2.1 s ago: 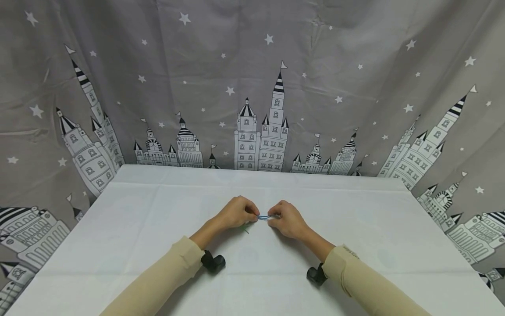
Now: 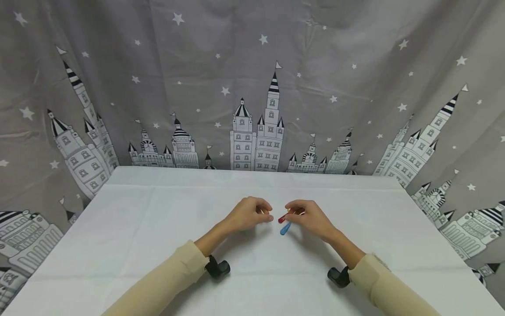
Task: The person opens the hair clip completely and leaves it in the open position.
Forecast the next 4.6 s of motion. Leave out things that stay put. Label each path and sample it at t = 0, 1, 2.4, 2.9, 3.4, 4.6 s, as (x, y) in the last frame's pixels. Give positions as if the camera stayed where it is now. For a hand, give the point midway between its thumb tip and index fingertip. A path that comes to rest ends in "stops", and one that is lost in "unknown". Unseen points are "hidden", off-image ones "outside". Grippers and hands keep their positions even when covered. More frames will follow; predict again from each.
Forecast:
blue snap hair clip: (286, 228) (287, 227) (286, 231) (286, 231) (286, 231) (271, 222)
left hand: (263, 214) (273, 228) (272, 231) (271, 232) (272, 231) (258, 222)
right hand: (277, 212) (281, 223) (284, 232) (282, 232) (281, 232) (264, 223)

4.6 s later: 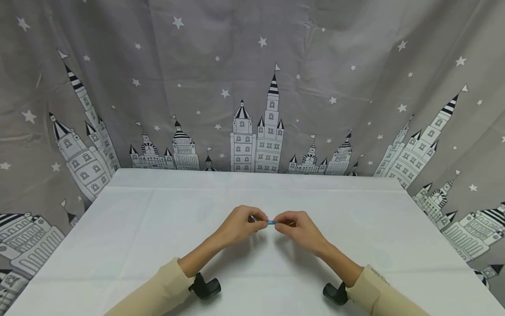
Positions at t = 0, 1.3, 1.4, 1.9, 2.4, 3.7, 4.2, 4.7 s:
blue snap hair clip: (271, 223) (268, 230) (269, 230) (267, 229) (266, 231) stops
left hand: (258, 223) (256, 231) (257, 232) (255, 230) (252, 232) (249, 228) stops
right hand: (264, 224) (259, 231) stops

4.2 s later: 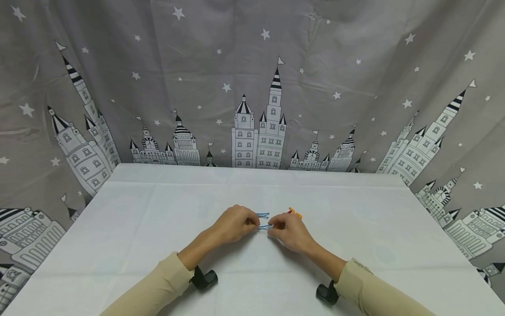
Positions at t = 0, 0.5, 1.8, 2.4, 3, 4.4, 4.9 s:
left hand: (249, 226) (249, 226) (247, 226) (246, 226) (254, 219) (273, 215) (271, 215)
right hand: (259, 228) (259, 228) (259, 229) (259, 228) (267, 219) (281, 214) (282, 215)

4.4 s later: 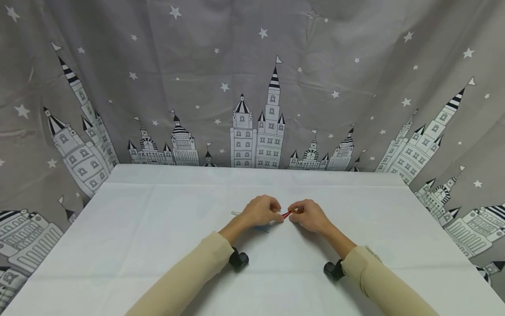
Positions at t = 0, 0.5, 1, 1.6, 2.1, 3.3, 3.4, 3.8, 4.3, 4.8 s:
red snap hair clip: (286, 214) (285, 216) (284, 215) (285, 215) (285, 214) (278, 205) (277, 207) (278, 214) (279, 216) (279, 218)
left hand: (272, 215) (270, 215) (270, 215) (270, 217) (271, 215) (265, 207) (264, 209) (265, 215) (265, 218) (267, 220)
right hand: (280, 214) (281, 214) (281, 217) (281, 218) (281, 218) (272, 207) (270, 209) (270, 216) (271, 218) (272, 220)

